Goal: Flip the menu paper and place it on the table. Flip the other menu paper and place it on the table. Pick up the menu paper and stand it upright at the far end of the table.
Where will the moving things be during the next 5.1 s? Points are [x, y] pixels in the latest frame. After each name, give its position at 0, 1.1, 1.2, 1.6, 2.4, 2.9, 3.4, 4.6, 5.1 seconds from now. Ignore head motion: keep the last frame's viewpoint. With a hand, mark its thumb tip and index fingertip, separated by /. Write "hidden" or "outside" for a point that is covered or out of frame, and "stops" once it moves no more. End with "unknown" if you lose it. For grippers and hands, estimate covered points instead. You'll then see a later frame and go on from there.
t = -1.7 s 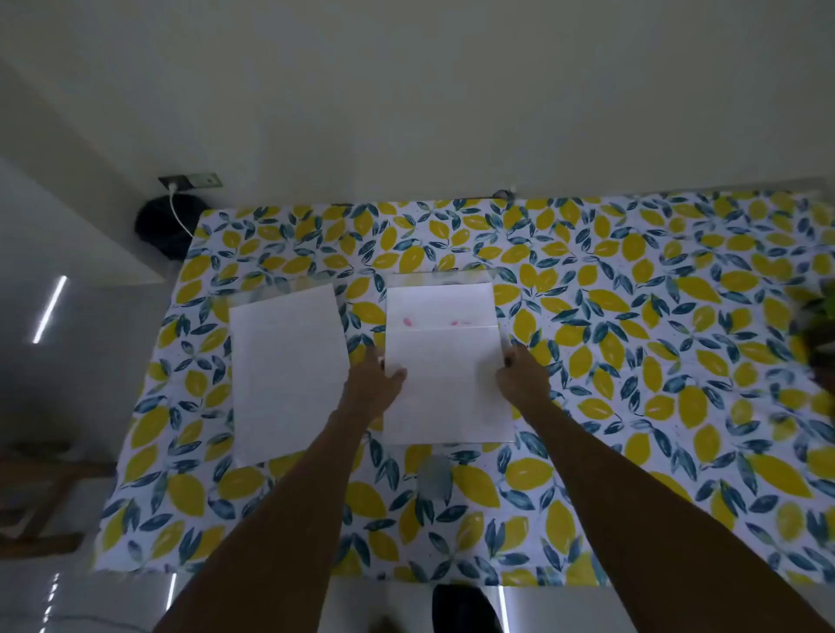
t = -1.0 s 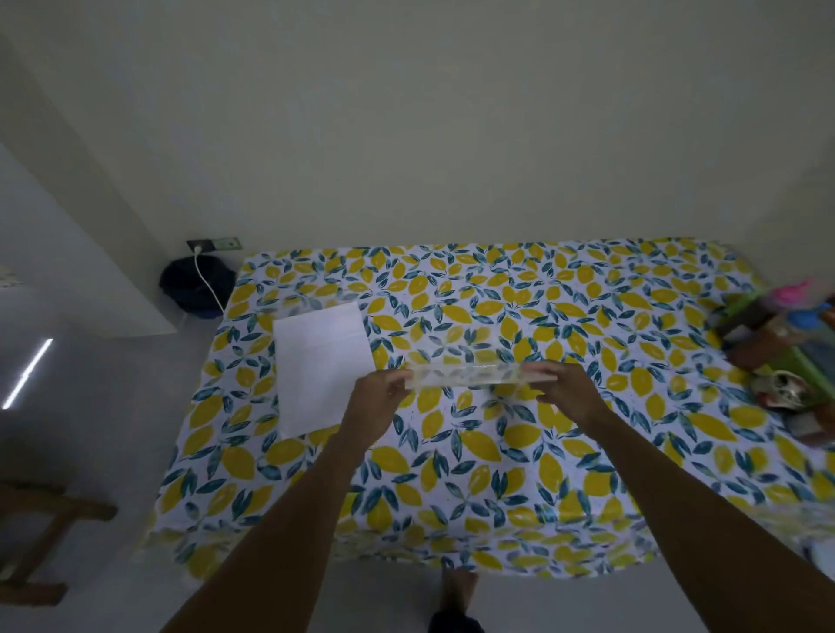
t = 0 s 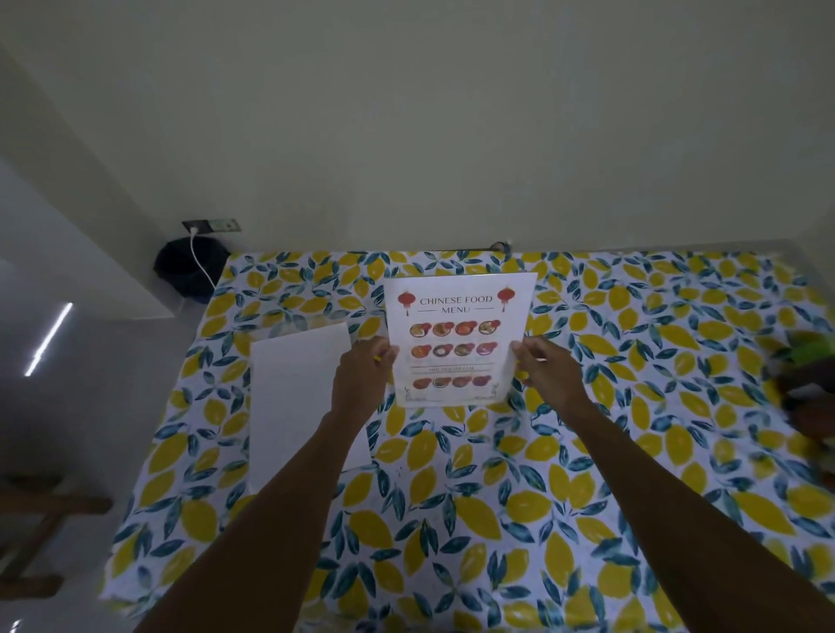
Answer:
Chinese food menu in clear stand: [454, 339] [459, 339] [459, 339] [459, 339] [459, 339] [459, 339] [459, 339] [493, 333] [733, 278]
Thai food menu in clear stand: [300, 402] [302, 403] [304, 402] [300, 425] [287, 366] [298, 349] stops
left hand: [393, 347]/[388, 356] [259, 434]/[240, 417] [273, 425]/[253, 412] [212, 442]/[230, 427] [214, 368]/[207, 387] [230, 357]/[237, 366] [260, 407]/[247, 393] [458, 349]/[435, 345] [681, 292]/[651, 283]
right hand: [516, 346]/[516, 352] [336, 415]/[352, 400] [342, 407]/[362, 392] [353, 424]/[350, 428] [349, 368]/[351, 377] [353, 367]/[356, 376] [383, 412]/[384, 407] [554, 361]/[569, 377] [813, 325]/[821, 338]

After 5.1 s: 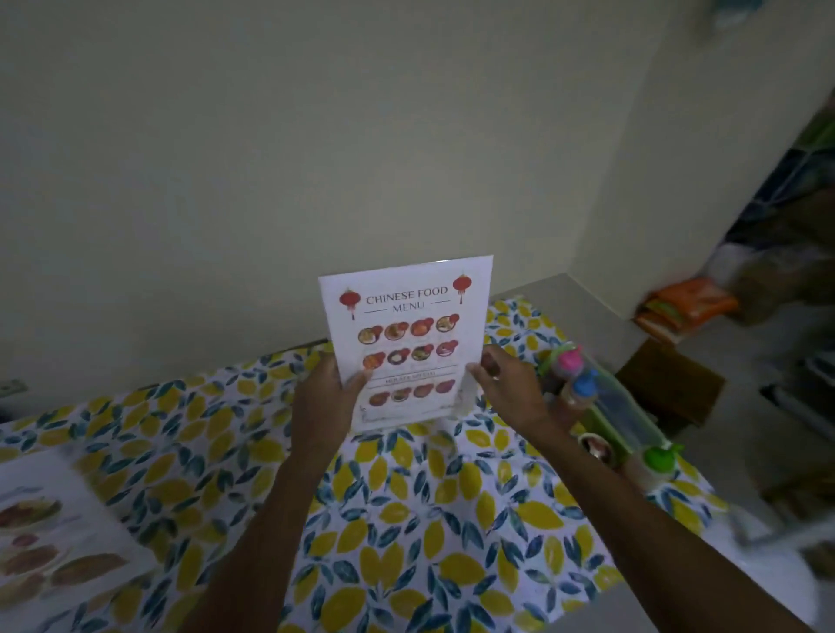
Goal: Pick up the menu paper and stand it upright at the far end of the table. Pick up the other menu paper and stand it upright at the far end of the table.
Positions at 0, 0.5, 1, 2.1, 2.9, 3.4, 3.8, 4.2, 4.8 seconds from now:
Chinese food menu in clear stand: [410, 343] [506, 256] [507, 258] [512, 260] [482, 299] [482, 299] hidden hidden hidden
Thai food menu in clear stand: [52, 542] [52, 542] [52, 542] [52, 542] [52, 542] [52, 542] [28, 533] outside outside
left hand: [369, 366]/[356, 362] [484, 269]/[462, 274] [487, 269]/[483, 268] [488, 285]/[468, 276] [332, 430]/[312, 403] [55, 592]/[31, 572] outside outside outside
right hand: [471, 363]/[481, 371] [553, 270]/[557, 272] [541, 268]/[545, 272] [551, 270]/[550, 271] [403, 378]/[404, 362] [160, 499]/[172, 478] [99, 534]/[117, 534] [53, 448]/[78, 447] [11, 388]/[29, 384]

